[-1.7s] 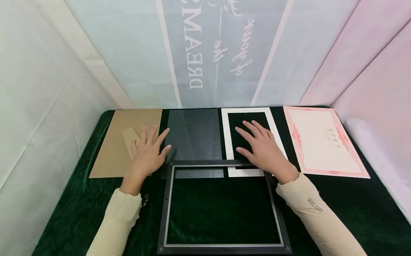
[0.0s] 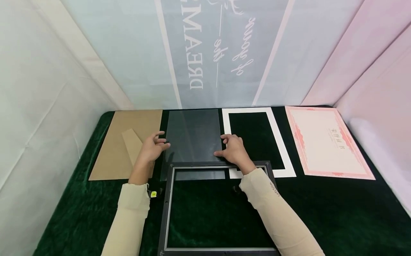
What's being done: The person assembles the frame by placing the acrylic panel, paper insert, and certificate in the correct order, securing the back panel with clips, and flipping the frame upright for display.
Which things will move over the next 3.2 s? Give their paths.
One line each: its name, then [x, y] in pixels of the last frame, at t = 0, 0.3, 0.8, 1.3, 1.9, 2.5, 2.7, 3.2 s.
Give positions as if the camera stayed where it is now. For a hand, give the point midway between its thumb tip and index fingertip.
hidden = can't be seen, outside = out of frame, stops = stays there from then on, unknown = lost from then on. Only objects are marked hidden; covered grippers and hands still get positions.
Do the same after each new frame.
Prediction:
clear acrylic panel: [194, 142] [194, 141] [194, 141] [194, 140] [194, 132] [194, 126] [194, 123] [193, 123]
left hand: [168, 138] [167, 137] [165, 136] [165, 136] [166, 136] [165, 130] [164, 128] [160, 124]
right hand: [221, 145] [221, 144] [221, 142] [223, 139] [226, 135] [227, 129] [227, 127] [229, 124]

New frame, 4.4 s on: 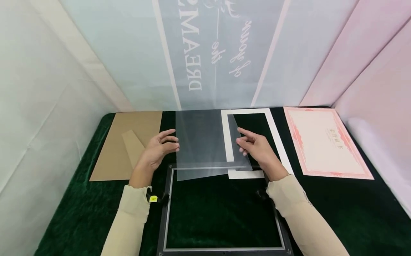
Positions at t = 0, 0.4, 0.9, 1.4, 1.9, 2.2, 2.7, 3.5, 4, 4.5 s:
clear acrylic panel: [208, 135] [211, 143] [212, 139] [209, 136] [212, 137] [214, 139] [222, 147] [216, 171] [219, 184] [220, 189]
left hand: [177, 137] [182, 137] [181, 136] [178, 136] [181, 137] [179, 136] [171, 131] [172, 151] [176, 157] [180, 150]
right hand: [241, 134] [246, 140] [249, 142] [254, 144] [256, 143] [259, 143] [267, 142] [264, 154] [259, 160] [260, 162]

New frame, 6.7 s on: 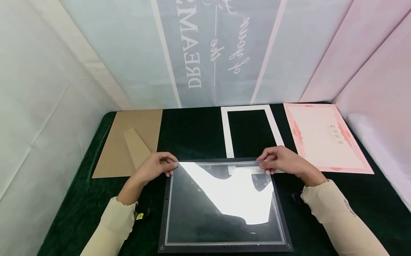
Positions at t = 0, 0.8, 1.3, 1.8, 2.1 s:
right hand: [263, 166] [263, 163] [261, 164] [255, 160] [254, 161]

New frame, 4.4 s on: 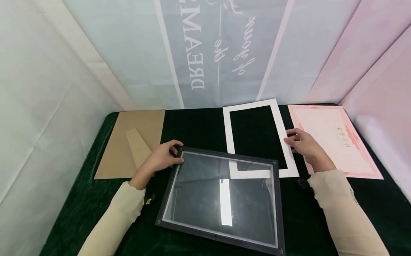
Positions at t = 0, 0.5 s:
white paper mat insert: [258, 137] [270, 130]
right hand: [289, 135] [303, 131]

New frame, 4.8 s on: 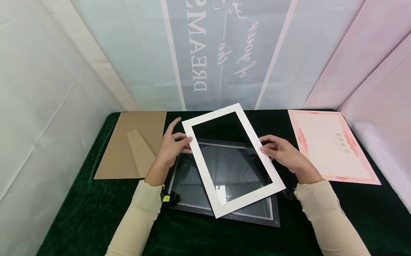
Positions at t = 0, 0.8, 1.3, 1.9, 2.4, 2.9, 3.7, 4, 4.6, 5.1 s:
white paper mat insert: [229, 156] [224, 142] [223, 136] [231, 142] [234, 159] [234, 169] [233, 172] [229, 172] [226, 176] [224, 177]
left hand: [189, 128] [179, 125] [176, 126] [182, 132] [186, 133] [189, 133] [192, 138] [190, 141] [183, 139] [190, 150]
right hand: [264, 146] [268, 140] [275, 133] [284, 131] [284, 138] [282, 141] [278, 143] [272, 144] [267, 146] [265, 148]

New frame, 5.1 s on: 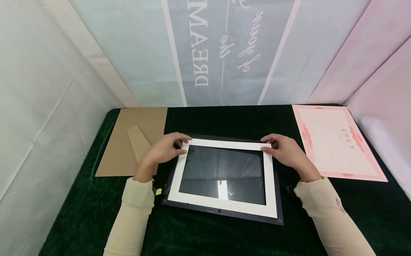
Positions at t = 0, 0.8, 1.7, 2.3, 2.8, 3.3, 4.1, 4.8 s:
clear acrylic panel: [223, 175] [223, 175] [223, 175] [224, 175] [232, 166] [235, 162] [236, 161] [231, 157]
black picture frame: [223, 176] [223, 176] [223, 176] [224, 176] [232, 168] [235, 164] [236, 163] [231, 160]
white paper mat insert: [224, 174] [224, 175] [224, 174] [224, 175] [232, 166] [235, 162] [236, 161] [231, 157]
left hand: [190, 146] [195, 162] [177, 168] [177, 165] [187, 147] [193, 140] [186, 152] [187, 140]
right hand: [267, 146] [270, 148] [268, 144] [263, 144] [276, 144] [284, 149] [283, 148] [277, 162]

